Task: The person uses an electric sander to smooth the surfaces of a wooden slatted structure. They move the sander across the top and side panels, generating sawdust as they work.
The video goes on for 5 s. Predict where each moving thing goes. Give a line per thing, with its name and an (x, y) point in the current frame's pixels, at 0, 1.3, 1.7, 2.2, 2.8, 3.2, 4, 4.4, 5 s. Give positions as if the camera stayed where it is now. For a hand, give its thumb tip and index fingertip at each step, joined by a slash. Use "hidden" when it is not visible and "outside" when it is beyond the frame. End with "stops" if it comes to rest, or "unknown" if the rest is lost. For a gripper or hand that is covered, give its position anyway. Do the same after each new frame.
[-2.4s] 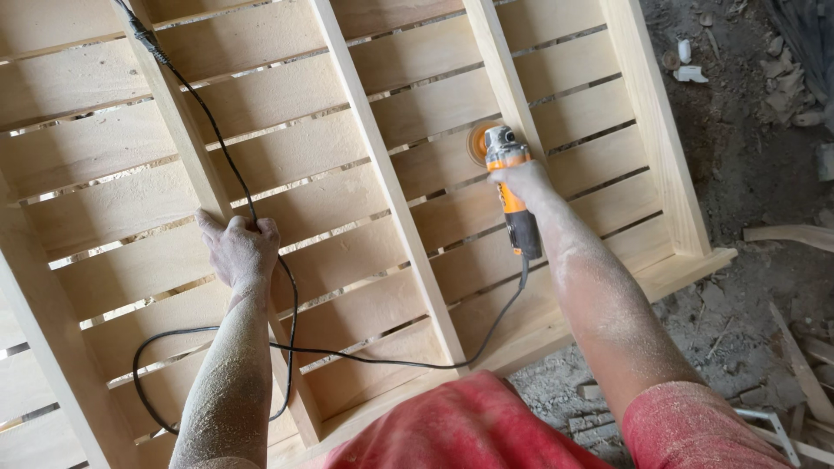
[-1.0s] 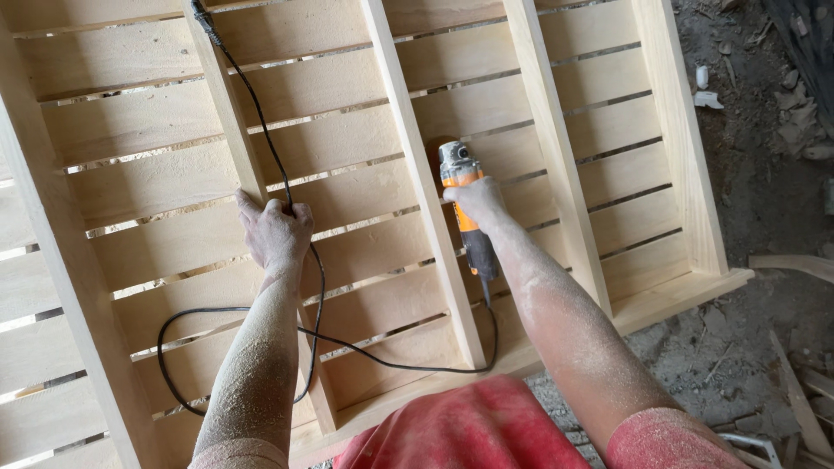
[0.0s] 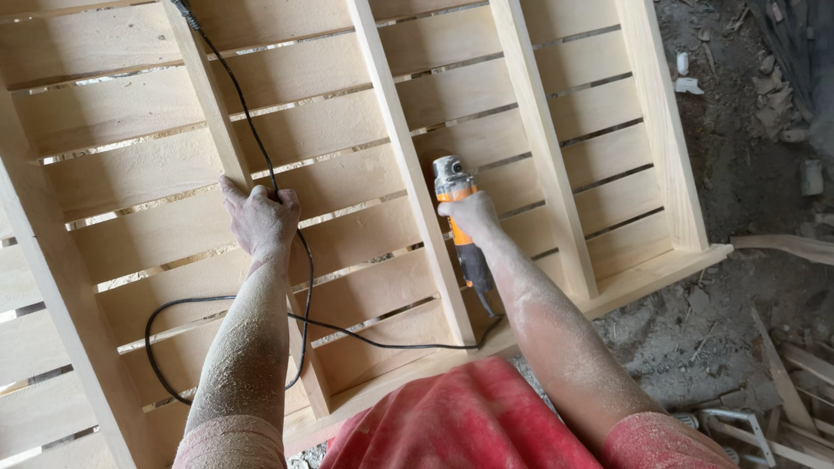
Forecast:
orange and black corded electric sander: (463, 219) (460, 185) (528, 182) (499, 71) (438, 37) (419, 44) (489, 22) (495, 35) (464, 60)
right hand: (443, 210)/(453, 209) (444, 183)/(457, 177) (511, 175)/(518, 172) (479, 61)/(485, 58) (414, 30)/(421, 22) (394, 43)/(402, 35) (469, 16)/(473, 11) (472, 31)/(478, 28) (443, 59)/(449, 54)

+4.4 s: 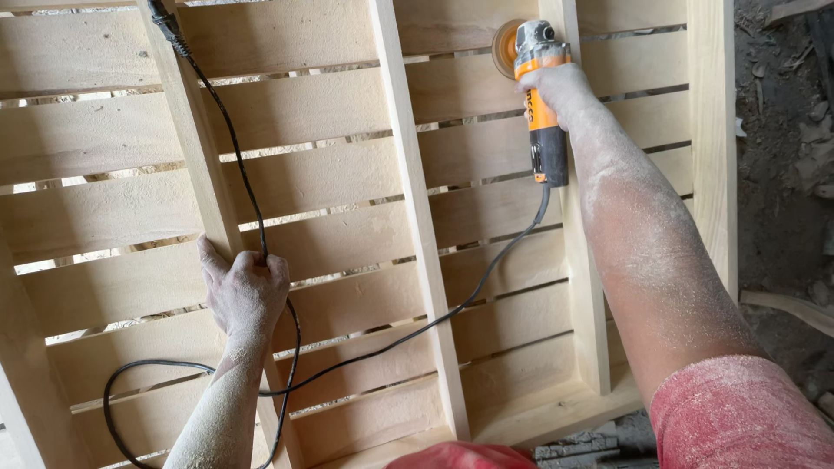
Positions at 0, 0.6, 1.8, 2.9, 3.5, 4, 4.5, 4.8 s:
orange and black corded electric sander: (543, 98) (503, 123) (457, 133) (541, 130) (460, 129) (492, 150) (458, 140) (471, 152)
right hand: (518, 90)/(525, 84) (479, 119)/(486, 111) (428, 119)/(438, 112) (517, 117)/(523, 112) (433, 118)/(445, 111) (465, 135)/(472, 129) (433, 131)/(443, 124) (446, 140)/(455, 133)

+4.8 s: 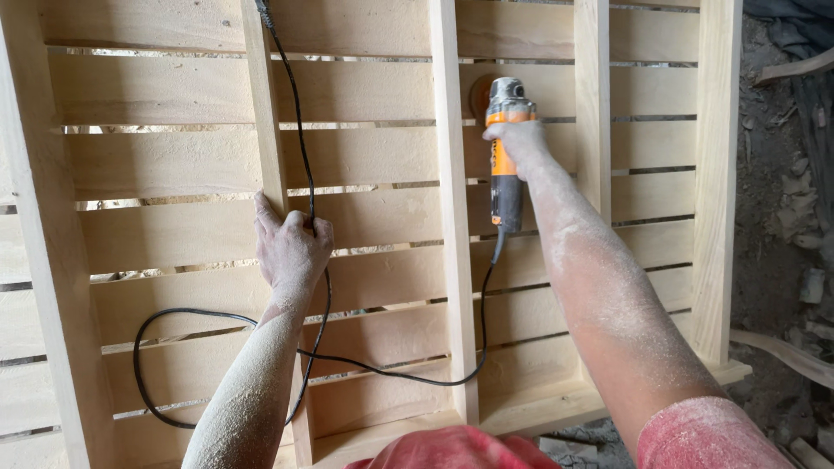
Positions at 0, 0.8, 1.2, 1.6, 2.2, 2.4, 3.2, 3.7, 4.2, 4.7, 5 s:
orange and black corded electric sander: (507, 149) (567, 137) (571, 86) (557, 39) (502, 44) (512, 45) (576, 46) (516, 44) (523, 75) (575, 79) (542, 81)
right hand: (487, 135)/(494, 131) (548, 125)/(552, 122) (552, 73)/(558, 69) (535, 21)/(542, 17) (474, 36)/(484, 31) (489, 37)/(496, 30) (558, 32)/(564, 29) (490, 36)/(498, 29) (501, 66)/(507, 61) (556, 66)/(560, 63) (518, 71)/(524, 67)

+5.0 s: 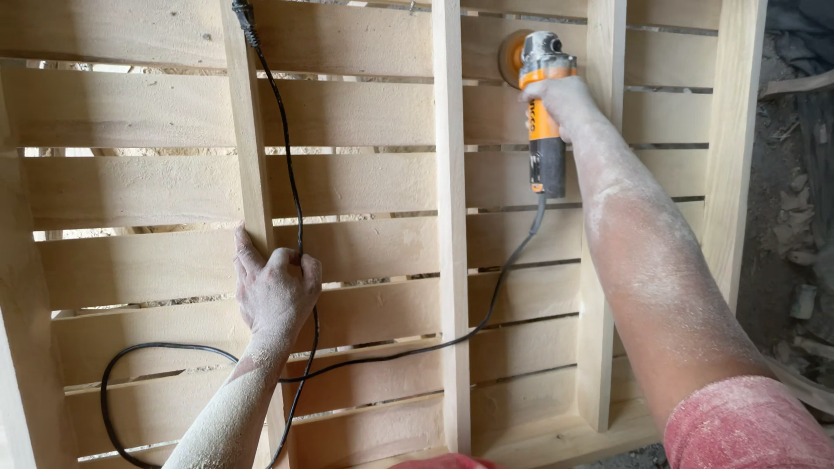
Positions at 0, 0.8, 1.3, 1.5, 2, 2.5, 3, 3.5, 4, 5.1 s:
orange and black corded electric sander: (546, 109) (551, 123) (581, 72) (574, 52) (501, 43) (533, 52) (585, 55) (552, 36) (518, 32) (574, 37)
right hand: (521, 98)/(527, 93) (527, 110)/(532, 105) (560, 60)/(567, 56) (551, 35)/(559, 27) (472, 28)/(483, 21) (507, 34)/(515, 28) (565, 32)/(573, 29) (527, 19)/(536, 11) (489, 18)/(499, 13) (546, 22)/(557, 15)

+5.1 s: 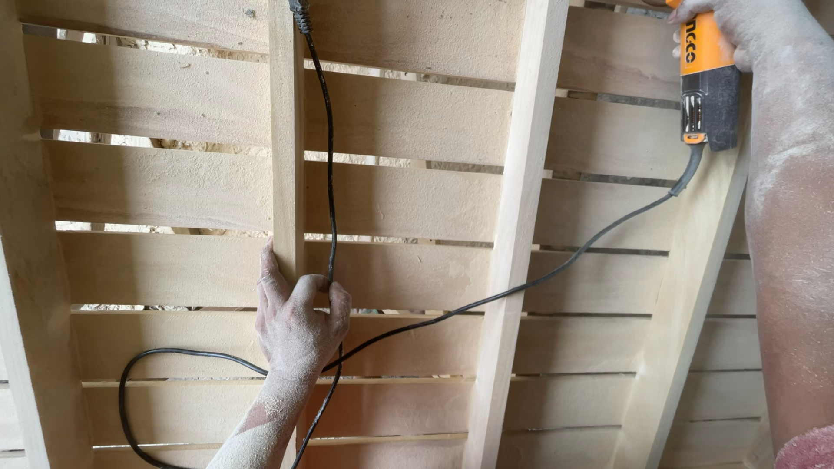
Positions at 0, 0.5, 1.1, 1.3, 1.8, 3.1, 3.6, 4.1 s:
orange and black corded electric sander: (706, 44) (724, 50) (662, 38) (729, 62) (643, 32) (668, 241) (686, 158) (714, 49)
right hand: (674, 20)/(690, 11) (698, 12)/(710, 1) (628, 19)/(642, 9) (703, 24)/(714, 8) (600, 14)/(613, 1) (650, 223)/(653, 218) (668, 134)/(677, 125) (689, 23)/(695, 6)

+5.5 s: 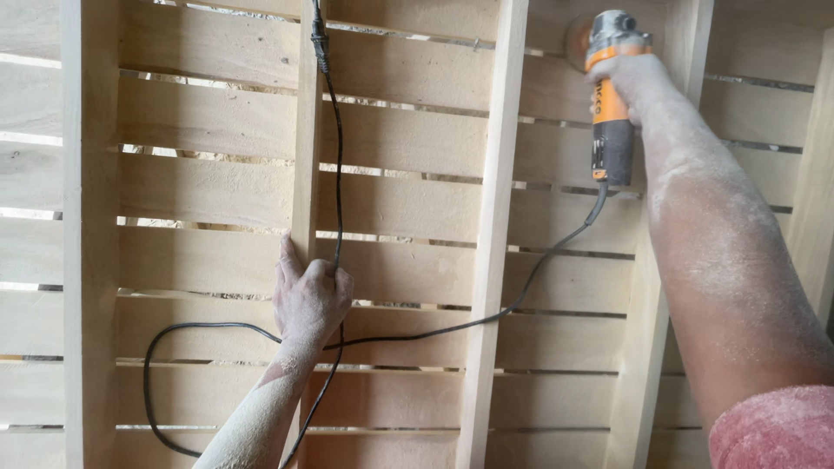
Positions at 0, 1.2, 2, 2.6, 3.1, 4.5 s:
orange and black corded electric sander: (614, 94) (590, 370) (534, 357) (616, 332) (555, 320) (598, 390)
left hand: (337, 273)/(330, 274) (356, 296)/(336, 278) stops
right hand: (590, 78)/(597, 67) (575, 357)/(587, 355) (519, 347)/(537, 343) (602, 319)/(612, 316) (538, 310)/(557, 303) (590, 370)/(595, 367)

